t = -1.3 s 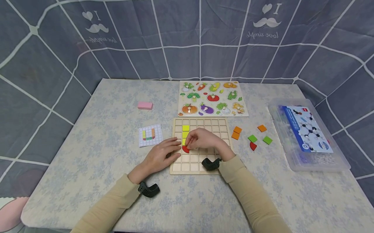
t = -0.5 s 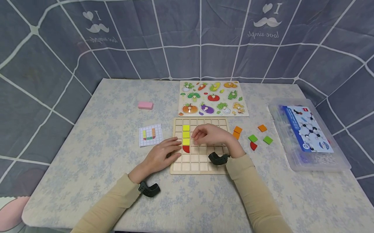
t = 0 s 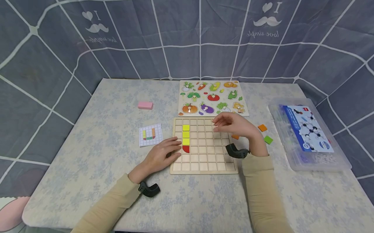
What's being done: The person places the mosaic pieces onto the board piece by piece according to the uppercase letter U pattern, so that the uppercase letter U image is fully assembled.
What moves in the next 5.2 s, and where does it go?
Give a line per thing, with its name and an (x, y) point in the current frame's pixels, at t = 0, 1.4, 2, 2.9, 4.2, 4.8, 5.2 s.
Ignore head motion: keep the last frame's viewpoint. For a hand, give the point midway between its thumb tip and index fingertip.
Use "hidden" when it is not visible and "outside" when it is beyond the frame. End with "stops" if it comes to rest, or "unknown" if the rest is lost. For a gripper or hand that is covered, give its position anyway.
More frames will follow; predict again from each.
green square tile: (253, 138) (253, 138) (253, 138) (252, 138) (253, 137) (247, 132) (233, 128)
right hand: (212, 127) (254, 124) (252, 128) (251, 133) (250, 137) (246, 132) (231, 128)

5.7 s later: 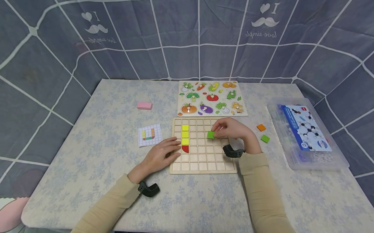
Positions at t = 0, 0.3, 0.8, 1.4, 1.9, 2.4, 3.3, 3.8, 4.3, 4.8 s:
green square tile: (211, 135) (204, 140) (196, 147) (194, 149) stops
right hand: (211, 134) (204, 139) (196, 145) (194, 147) (195, 148) (207, 140) (234, 130) (244, 130) (248, 131) (248, 131)

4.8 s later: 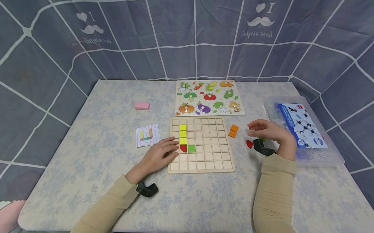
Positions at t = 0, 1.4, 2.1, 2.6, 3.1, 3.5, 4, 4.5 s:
green square tile: (262, 138) (244, 139) (242, 139) (242, 138) (241, 136) (241, 137) (229, 134) (209, 140)
right hand: (246, 130) (239, 134) (239, 136) (239, 136) (239, 136) (238, 137) (227, 133) (208, 137)

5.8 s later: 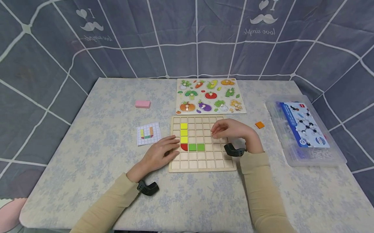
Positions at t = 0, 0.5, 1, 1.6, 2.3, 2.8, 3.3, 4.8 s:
red quarter-circle tile: (249, 145) (249, 145) (249, 145) (249, 145) (249, 144) (249, 143) (249, 143) (220, 129)
right hand: (211, 135) (228, 121) (240, 115) (239, 132) (245, 141) (246, 144) (246, 144) (215, 131)

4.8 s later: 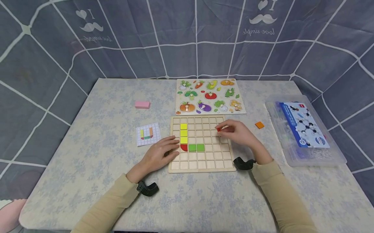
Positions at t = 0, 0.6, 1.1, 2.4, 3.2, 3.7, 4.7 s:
red quarter-circle tile: (220, 129) (212, 136) (208, 143) (208, 147) stops
right hand: (215, 131) (209, 134) (207, 141) (210, 144) (230, 124) (235, 123) (235, 126)

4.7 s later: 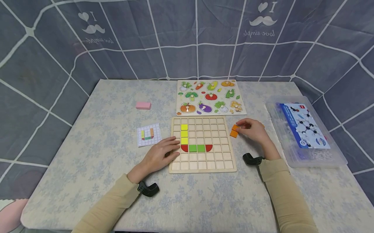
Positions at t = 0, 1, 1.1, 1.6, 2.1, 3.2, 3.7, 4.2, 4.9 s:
orange square tile: (236, 128) (236, 129) (236, 129) (233, 126) (222, 129) (208, 140) stops
right hand: (235, 127) (236, 128) (236, 128) (233, 125) (222, 128) (207, 139) stops

